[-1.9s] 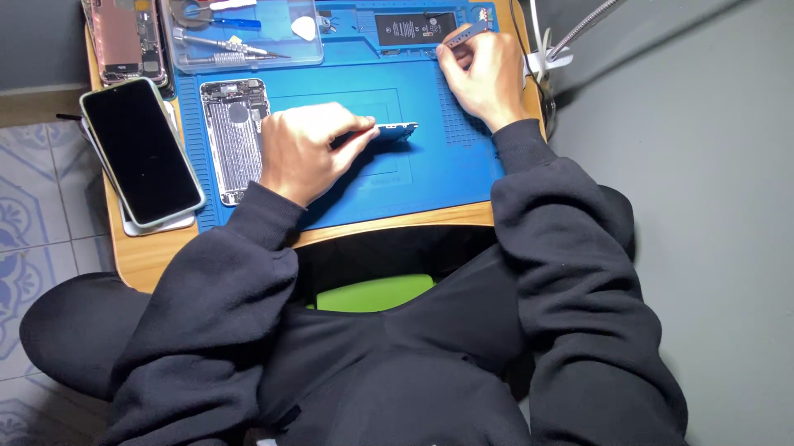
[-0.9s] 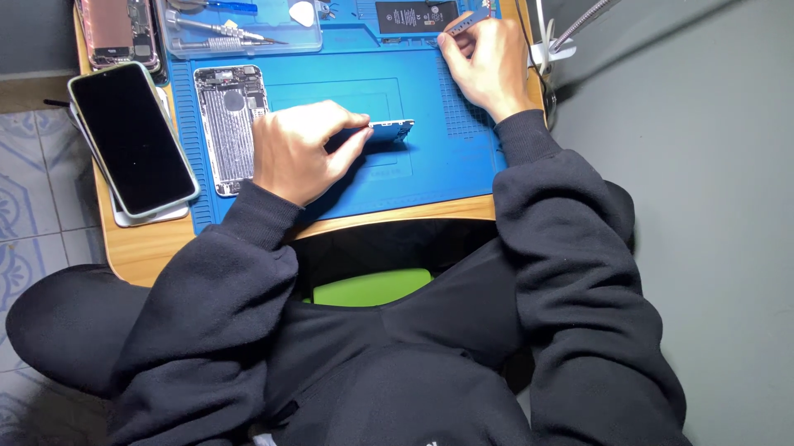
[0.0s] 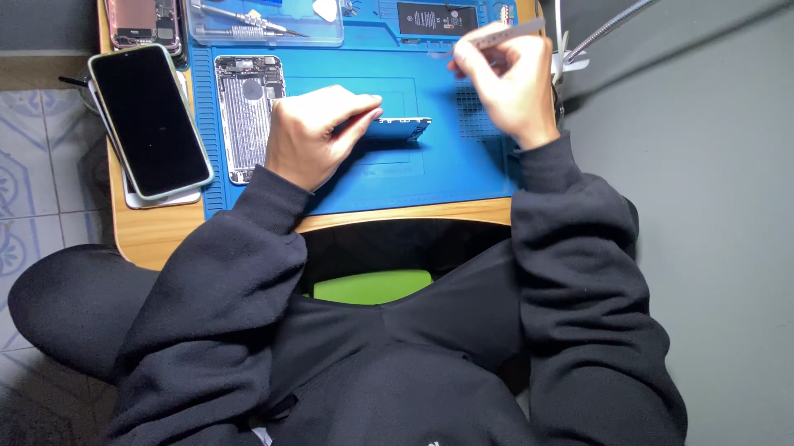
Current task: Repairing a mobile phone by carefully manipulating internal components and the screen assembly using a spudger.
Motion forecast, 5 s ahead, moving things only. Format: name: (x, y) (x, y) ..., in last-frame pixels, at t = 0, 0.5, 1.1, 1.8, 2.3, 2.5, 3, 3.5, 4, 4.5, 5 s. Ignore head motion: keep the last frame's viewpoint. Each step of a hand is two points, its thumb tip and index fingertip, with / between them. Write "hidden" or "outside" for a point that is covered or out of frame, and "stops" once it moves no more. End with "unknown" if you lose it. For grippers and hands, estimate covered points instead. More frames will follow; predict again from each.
curved metal tweezers: (499, 40) (455, 84) (456, 85) (442, 122) (440, 123) (442, 127) stops
right hand: (458, 45)/(453, 62) (419, 98)/(416, 107) (421, 95)/(418, 109) (410, 116)/(412, 110) (404, 117)/(409, 110) (405, 122)/(411, 116) (404, 124)/(406, 120) (403, 126)/(407, 125) (407, 128)/(405, 129) (403, 126)/(410, 123) (404, 128)/(410, 121)

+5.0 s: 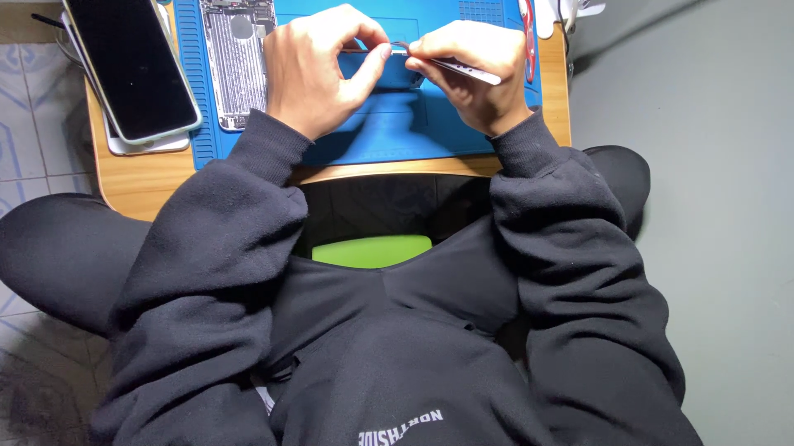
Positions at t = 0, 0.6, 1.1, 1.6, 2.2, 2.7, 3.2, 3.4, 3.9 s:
curved metal tweezers: (450, 64) (453, 56) (457, 49) (466, 38) (478, 22) (478, 24) (481, 29) (469, 39) (459, 43)
left hand: (386, 45)/(380, 51) (388, 49)/(380, 54) (393, 52)/(381, 54) (395, 60)/(390, 41) (404, 60)/(386, 60) (405, 59)/(381, 60) (409, 65)/(377, 65) (408, 64)/(378, 66) (391, 63)/(384, 63)
right hand: (407, 62)/(414, 55) (409, 59)/(414, 48) (415, 48)/(416, 47) (424, 35)/(425, 42) (443, 18)/(439, 29) (441, 21)/(438, 32) (439, 25)/(439, 43) (433, 35)/(431, 54) (421, 42)/(420, 58)

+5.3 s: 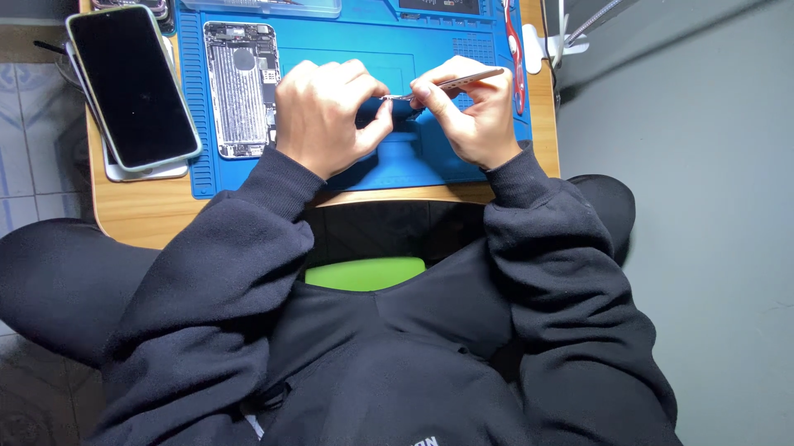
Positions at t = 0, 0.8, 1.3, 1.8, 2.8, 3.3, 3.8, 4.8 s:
small blue screwdriver: hidden hidden hidden hidden hidden hidden outside (451, 20)
right hand: (417, 82)/(414, 95) (421, 79)/(416, 93) (501, 32)/(485, 14) (492, 60)/(493, 36) (488, 64)/(493, 38) (480, 35)/(480, 31) outside (441, 29)/(445, 12)

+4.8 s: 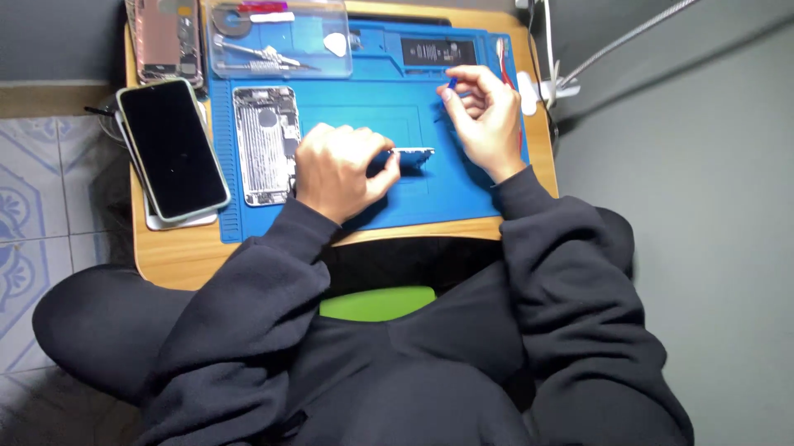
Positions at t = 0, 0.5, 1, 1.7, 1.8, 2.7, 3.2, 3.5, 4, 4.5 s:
small blue screwdriver: (450, 87) (450, 106) (432, 110) (501, 100) (492, 93) (443, 111) (437, 113) (451, 105) (429, 133) (423, 135)
right hand: (442, 91)/(445, 76) (441, 112)/(454, 82) (442, 121)/(454, 80) (463, 98)/(507, 76) (458, 99)/(505, 76) (435, 118)/(452, 90) (435, 129)/(443, 90) (438, 112)/(463, 86) (412, 141)/(451, 115) (408, 144)/(446, 116)

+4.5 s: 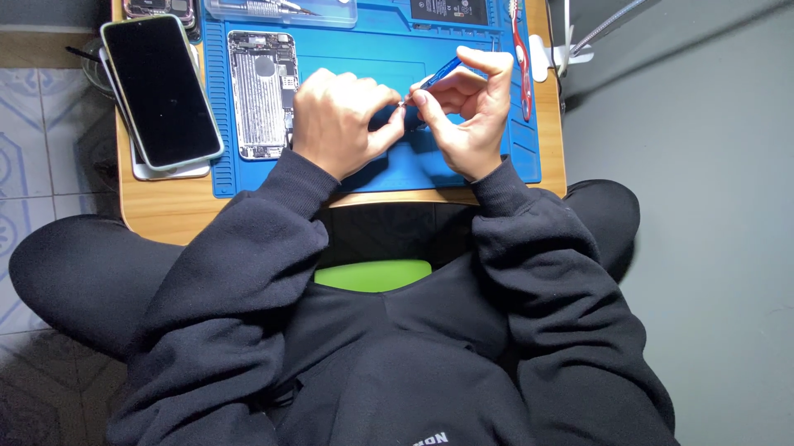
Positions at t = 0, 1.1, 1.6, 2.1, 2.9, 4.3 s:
small blue screwdriver: (434, 78) (418, 78) (417, 76) (418, 80) (417, 78) (422, 82)
right hand: (416, 94)/(458, 61) (417, 83)/(432, 57) (419, 68)/(429, 58) (422, 73)/(431, 62) (419, 73)/(421, 56) (415, 75)/(434, 69)

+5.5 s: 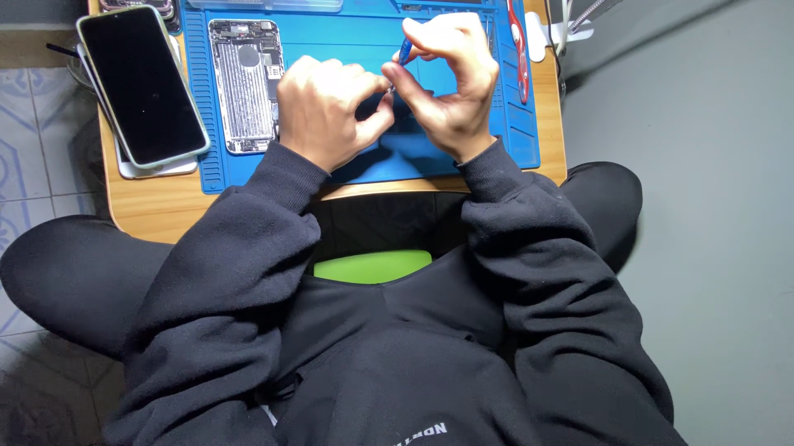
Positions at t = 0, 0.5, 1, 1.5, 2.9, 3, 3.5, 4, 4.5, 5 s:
phone screen assembly: (371, 102) (372, 100) (387, 92) (374, 107) (389, 89) (389, 87) (361, 98) (358, 101) stops
small blue screwdriver: (402, 57) (417, 57) (513, 21) outside outside stops
left hand: (388, 95)/(379, 94) (389, 93)/(387, 83) (388, 92)/(393, 85) (384, 110)/(391, 106) (386, 89)/(387, 94) (388, 86)/(387, 91) outside outside outside outside
right hand: (392, 61)/(406, 28) (413, 52)/(436, 30) (501, 17)/(515, 21) outside (428, 55)/(429, 63) (416, 72)/(416, 78) (413, 79)/(412, 85) (410, 88)/(413, 92) stops

